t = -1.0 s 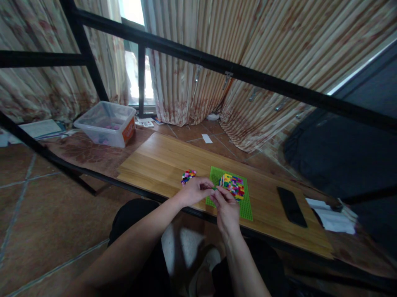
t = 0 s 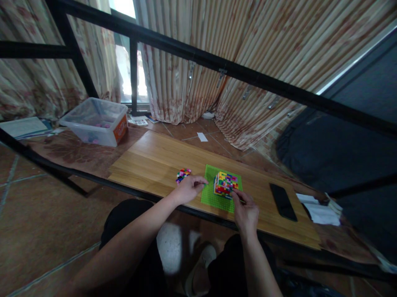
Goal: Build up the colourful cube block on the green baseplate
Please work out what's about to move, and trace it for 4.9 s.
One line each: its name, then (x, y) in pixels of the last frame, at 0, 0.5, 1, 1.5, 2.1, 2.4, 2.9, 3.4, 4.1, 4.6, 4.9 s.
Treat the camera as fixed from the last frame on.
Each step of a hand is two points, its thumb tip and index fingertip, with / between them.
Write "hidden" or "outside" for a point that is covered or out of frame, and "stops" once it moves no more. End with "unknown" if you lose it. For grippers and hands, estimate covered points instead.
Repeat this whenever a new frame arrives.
small dark brick: (206, 183) (206, 183) (207, 183) (207, 183) (208, 183) (214, 186) (226, 187) (226, 186) hidden hidden hidden
small pink brick: hidden hidden hidden hidden hidden hidden hidden hidden hidden (188, 170) (193, 177)
left hand: (204, 187)/(208, 187) (204, 186)/(208, 186) (204, 186)/(208, 186) (206, 186)/(209, 186) (207, 188)/(212, 186) (208, 189)/(212, 183) (205, 184)/(208, 183) (202, 181)/(206, 180) (175, 168)/(178, 165) (177, 168)/(180, 167) (193, 174)/(192, 181)
right hand: (233, 193)/(231, 192) (231, 188)/(230, 187) (231, 187)/(232, 187) (230, 186)/(232, 186) (209, 187)/(206, 184) (217, 188)/(214, 187) (228, 187)/(227, 187) (229, 186)/(228, 186) (200, 176)/(196, 174) (191, 170)/(187, 172) (194, 177)/(190, 177)

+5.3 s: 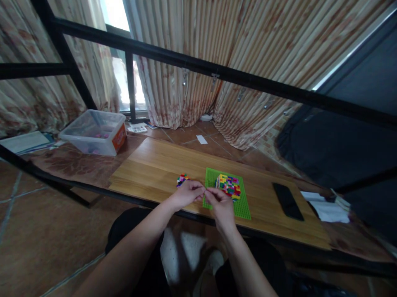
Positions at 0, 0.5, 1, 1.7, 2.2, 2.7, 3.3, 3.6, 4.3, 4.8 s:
small pink brick: (205, 191) (218, 197) (226, 188) (226, 188) hidden hidden hidden hidden hidden hidden
small magenta brick: hidden (214, 196) (210, 190) (210, 189) (210, 189) (213, 193) (225, 188) (226, 187) (226, 187) hidden
left hand: (208, 189)/(205, 195) (216, 194)/(214, 200) (213, 192)/(212, 193) (211, 190)/(212, 190) (213, 192)/(211, 190) (217, 196)/(216, 193) (213, 194)/(213, 190) (213, 195)/(214, 192) (212, 196)/(212, 193) (204, 188)/(201, 185)
right hand: (206, 191)/(206, 190) (221, 197)/(220, 196) (228, 188)/(225, 190) (229, 192)/(224, 191) (225, 196)/(221, 190) (216, 196)/(212, 196) (226, 188)/(224, 189) (228, 188)/(225, 188) (231, 195)/(223, 189) (257, 202)/(256, 193)

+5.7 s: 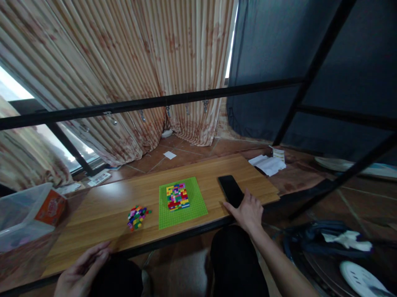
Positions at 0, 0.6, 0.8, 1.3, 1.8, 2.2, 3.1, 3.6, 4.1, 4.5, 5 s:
left hand: (109, 255)/(108, 246) (114, 249)/(113, 241) (115, 250)/(114, 242) (113, 251)/(112, 243) (113, 252)/(113, 243) (116, 250)/(114, 243) (120, 247)/(122, 242) (132, 232)/(131, 226) (134, 229)/(134, 224) stops
right hand: (226, 201)/(248, 189) (223, 193)/(240, 189) (223, 193)/(241, 188) (223, 192)/(240, 188) (237, 195)/(237, 188) (239, 181)/(241, 188) (246, 189)/(248, 191) (214, 247)/(213, 242) (143, 261)/(136, 262) (145, 235)/(140, 231) (142, 231)/(140, 227)

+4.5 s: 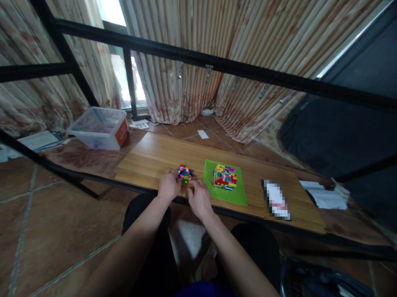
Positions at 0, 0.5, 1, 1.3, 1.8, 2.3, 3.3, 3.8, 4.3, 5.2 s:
small lime green brick: hidden (186, 183) (186, 180) (190, 180) (195, 182) (199, 185) (222, 176) (221, 176) (221, 176) hidden
left hand: (178, 179)/(180, 176) (178, 180)/(180, 178) (177, 179)/(181, 176) (189, 179)/(190, 184) (197, 184)/(195, 183) (201, 186)/(197, 188) (199, 188)/(196, 190) (200, 188)/(196, 190) (200, 187)/(197, 189) (201, 189)/(200, 189)
right hand: (191, 190)/(187, 184) (187, 185)/(185, 181) (188, 183)/(185, 180) (191, 183)/(189, 179) (198, 184)/(196, 185) (200, 186)/(198, 188) (223, 176)/(222, 177) (224, 179)/(221, 177) (224, 182)/(219, 178) (203, 187)/(201, 184)

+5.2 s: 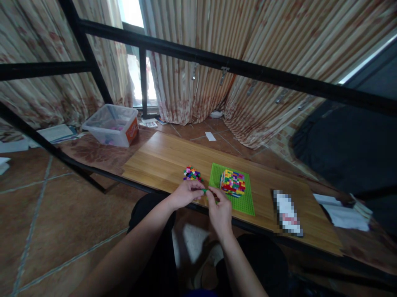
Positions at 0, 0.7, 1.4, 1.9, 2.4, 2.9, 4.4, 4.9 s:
small green brick: (205, 191) (214, 188) (213, 182) (213, 182) (202, 166) (203, 179) (225, 177) (227, 180)
left hand: (207, 194)/(206, 193) (204, 192)/(204, 194) (202, 190)/(201, 192) (201, 190)/(200, 192) (197, 189)/(200, 185) stops
right hand: (210, 192)/(207, 188) (217, 191)/(211, 189) (229, 182)/(227, 184) (210, 183)/(205, 182) (204, 167)/(201, 167) (206, 180)/(201, 180) (227, 182)/(221, 181) (228, 183)/(222, 184)

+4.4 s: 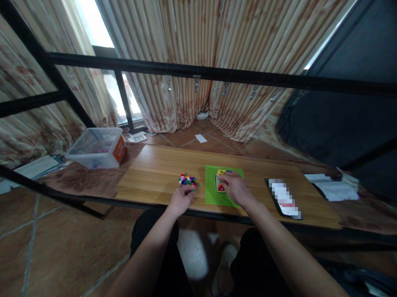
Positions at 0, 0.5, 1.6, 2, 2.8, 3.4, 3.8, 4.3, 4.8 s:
small pale brick: hidden hidden (203, 197) (216, 199) (241, 187) (239, 185) (238, 185) hidden hidden
left hand: (196, 194)/(197, 192) (196, 195)/(197, 191) (205, 200)/(204, 198) (207, 203)/(206, 200) (202, 199)/(200, 197) (201, 199)/(200, 197) (202, 199)/(201, 198) (200, 199)/(199, 198) (186, 193)/(189, 191)
right hand: (222, 183)/(216, 182) (223, 184)/(218, 185) (206, 199)/(203, 197) (216, 201)/(213, 201) (243, 186)/(241, 188) (240, 185)/(240, 184) (239, 185)/(241, 183) (245, 186)/(247, 186) (203, 193)/(197, 189)

